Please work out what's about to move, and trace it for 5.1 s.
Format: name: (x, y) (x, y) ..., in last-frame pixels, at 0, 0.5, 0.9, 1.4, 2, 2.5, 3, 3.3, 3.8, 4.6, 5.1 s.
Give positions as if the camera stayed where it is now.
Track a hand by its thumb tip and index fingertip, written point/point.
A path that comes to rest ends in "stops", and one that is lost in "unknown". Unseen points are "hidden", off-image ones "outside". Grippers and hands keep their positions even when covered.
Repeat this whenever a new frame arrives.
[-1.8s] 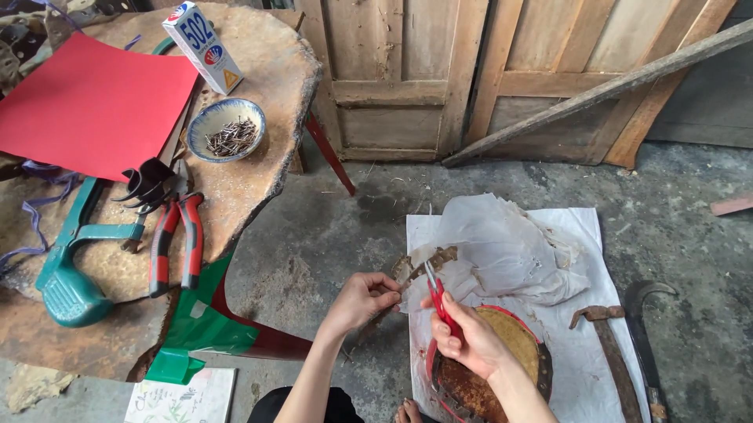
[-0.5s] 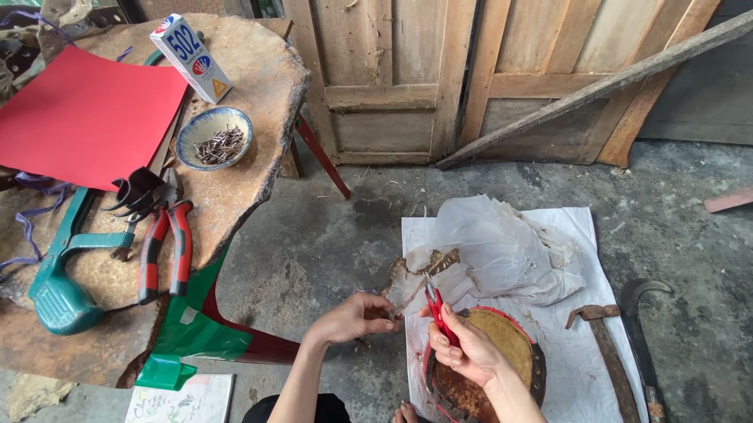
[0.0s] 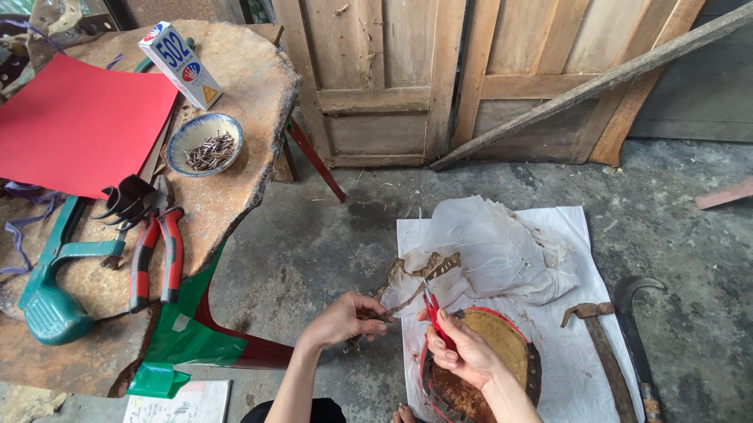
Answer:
red-handled snips: (434, 313) (404, 317) (401, 322) (405, 322) (401, 312) (396, 300) (393, 304) (386, 298) (385, 303) (387, 308) (380, 309)
perforated brown hide strip: (412, 291) (403, 289) (406, 289) (401, 283) (406, 288) (407, 288) (407, 288) (401, 289) (403, 290) (402, 293) (398, 300)
left hand: (388, 329)/(390, 326) (386, 307)/(388, 311) (384, 307)/(389, 311) (387, 296)/(382, 309) (389, 292)/(388, 306) (390, 288)/(389, 301) (389, 291)/(386, 304) (381, 289)/(381, 299) (381, 293)/(380, 305) (381, 296)/(375, 309) (374, 299)/(369, 311)
right hand: (438, 316)/(419, 319) (407, 328)/(394, 335) (401, 321)/(390, 332) (406, 316)/(389, 330) (403, 298)/(389, 321) (399, 300)/(392, 322) (399, 295)/(389, 323) (392, 298)/(384, 325) (392, 295)/(381, 323) (394, 297)/(380, 326) (386, 307)/(378, 339)

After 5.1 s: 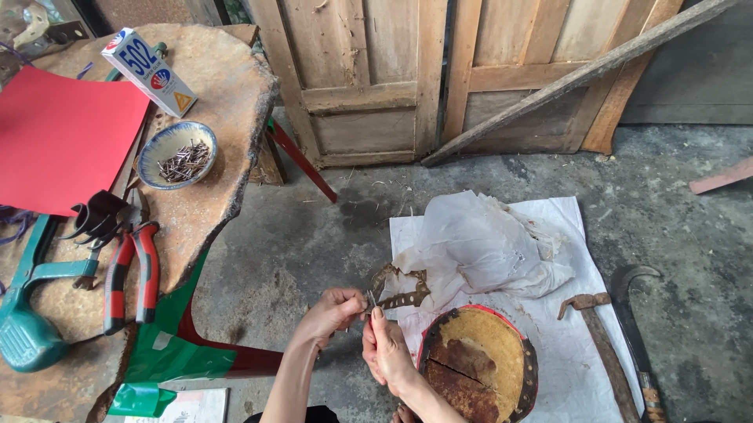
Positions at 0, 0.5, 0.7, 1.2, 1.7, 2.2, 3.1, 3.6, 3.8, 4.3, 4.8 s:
red-handled snips: (372, 313) (373, 321) (375, 318) (366, 314) (372, 321) (373, 320) (513, 302) (613, 308) (613, 310) (603, 312) (555, 330)
perforated brown hide strip: (394, 298) (397, 298) (398, 296) (387, 290) (392, 293) (387, 269) (386, 277) (386, 277) (383, 269) (365, 252) (363, 257)
left hand: (366, 303)/(362, 316) (368, 310)/(363, 319) (373, 306)/(366, 319) (361, 307)/(353, 315) (365, 311)/(361, 323) (361, 307)/(358, 320) (328, 270)/(331, 266) (373, 245)/(367, 242) (371, 247)/(364, 249) (344, 231)/(339, 233) (370, 276)/(379, 278)
right hand: (378, 311)/(372, 344) (381, 309)/(371, 343) (383, 307)/(375, 341) (374, 310)/(367, 344) (379, 308)/(369, 343) (380, 305)/(373, 344) (525, 285)/(503, 318) (631, 293)/(602, 320) (633, 295)/(601, 319) (623, 295)/(592, 322) (569, 312)/(542, 342)

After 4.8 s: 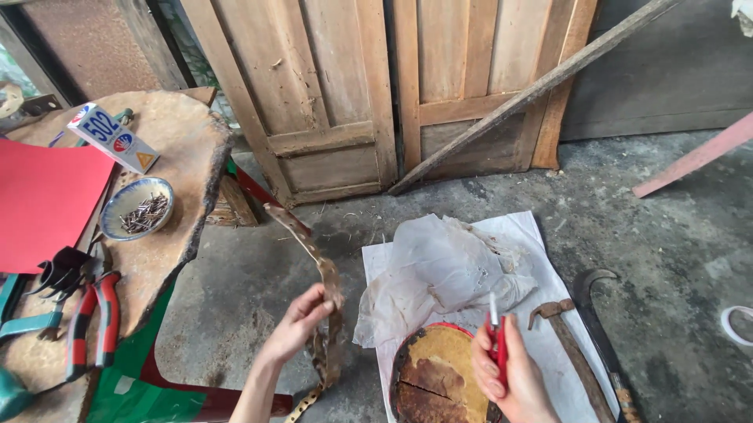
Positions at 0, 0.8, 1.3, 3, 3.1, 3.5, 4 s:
red-handled snips: (497, 337) (482, 336) (474, 344) (413, 356) (383, 414) hidden hidden
perforated brown hide strip: (329, 288) (383, 351) (382, 332) (320, 352) (317, 345) (281, 338) (450, 393)
left hand: (329, 304)/(338, 306) (343, 340)/(340, 355) (359, 333)/(364, 340) (302, 384)/(320, 389) (299, 393)/(320, 397) (302, 391)/(314, 369) (355, 370)/(383, 346)
right hand: (507, 318)/(487, 350) (464, 335)/(453, 318) (459, 357)/(447, 349) (397, 350)/(377, 354) (357, 403)/(339, 408) unknown

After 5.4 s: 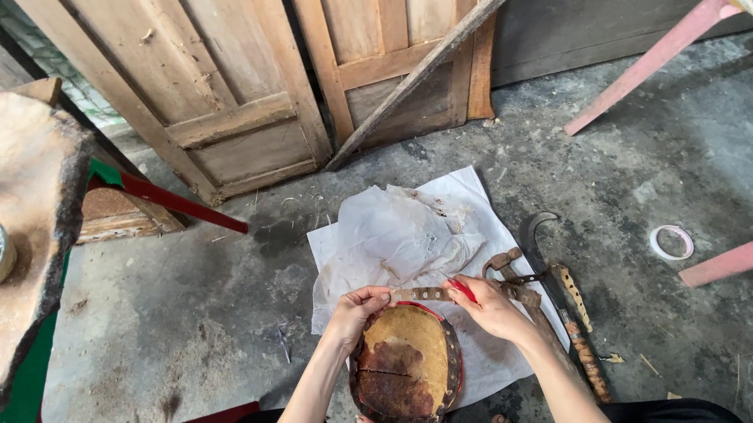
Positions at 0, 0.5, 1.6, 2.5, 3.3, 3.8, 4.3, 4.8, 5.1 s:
red-handled snips: (461, 290) (454, 296) (450, 300) (449, 298) (445, 299) stops
perforated brown hide strip: (426, 294) (422, 309) stops
left hand: (387, 297)/(389, 292) (384, 306)/(384, 302) (383, 308)/(380, 303) (377, 305)/(379, 304) (380, 314)/(377, 307) stops
right hand: (450, 292)/(443, 289) (441, 305)/(448, 316) (440, 314)/(442, 317) (442, 313)/(448, 320) (441, 316)/(444, 321) (436, 312)/(440, 318) (439, 311)/(444, 316) stops

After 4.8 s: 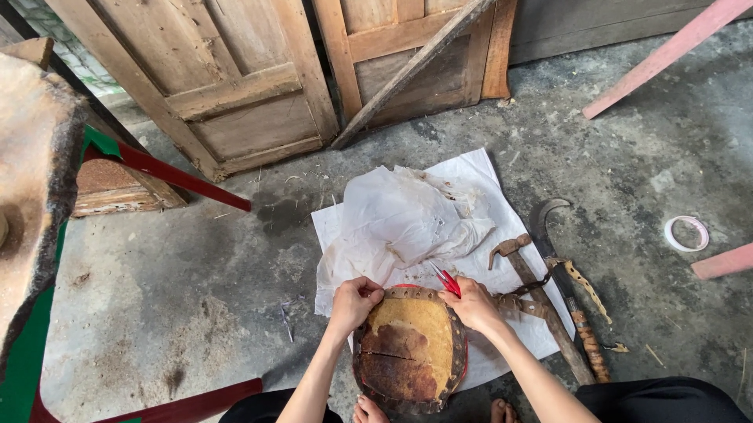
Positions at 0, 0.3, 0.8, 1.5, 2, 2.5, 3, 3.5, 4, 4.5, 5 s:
red-handled snips: (448, 282) (448, 282) (448, 281) (446, 282) (444, 276) (424, 276) (418, 279) (416, 280) (430, 271) (463, 285) (462, 287)
right hand: (445, 293)/(449, 299) (447, 291)/(450, 298) (450, 291)/(453, 296) (443, 293)/(447, 299) (441, 289)/(442, 294) (419, 287)/(421, 284) (415, 293)/(417, 285) (414, 295)/(416, 287) (421, 286)/(426, 287) (459, 295)/(465, 300) (458, 301)/(469, 306)

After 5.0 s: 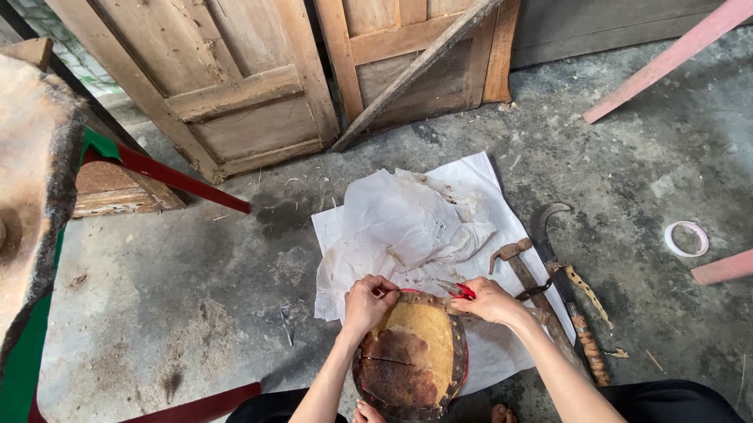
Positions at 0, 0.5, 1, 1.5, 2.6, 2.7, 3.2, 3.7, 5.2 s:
red-handled snips: (462, 291) (447, 283) (442, 284) (441, 285) (442, 285) (441, 285) (437, 285) (437, 285) (455, 291)
left hand: (396, 297)/(396, 292) (396, 297)/(396, 292) (397, 296)/(397, 291) (384, 289)/(390, 285) (379, 299)/(379, 297) (378, 299)/(379, 297) (387, 294)/(395, 288) (412, 300)/(414, 293) (410, 300)/(413, 295)
right hand: (459, 305)/(470, 311) (439, 300)/(443, 298) (434, 304)/(438, 297) (434, 302)/(438, 297) (432, 301)/(435, 296) (432, 301)/(435, 296) (437, 300)/(440, 294) (434, 299)/(437, 293) (449, 306)/(453, 298)

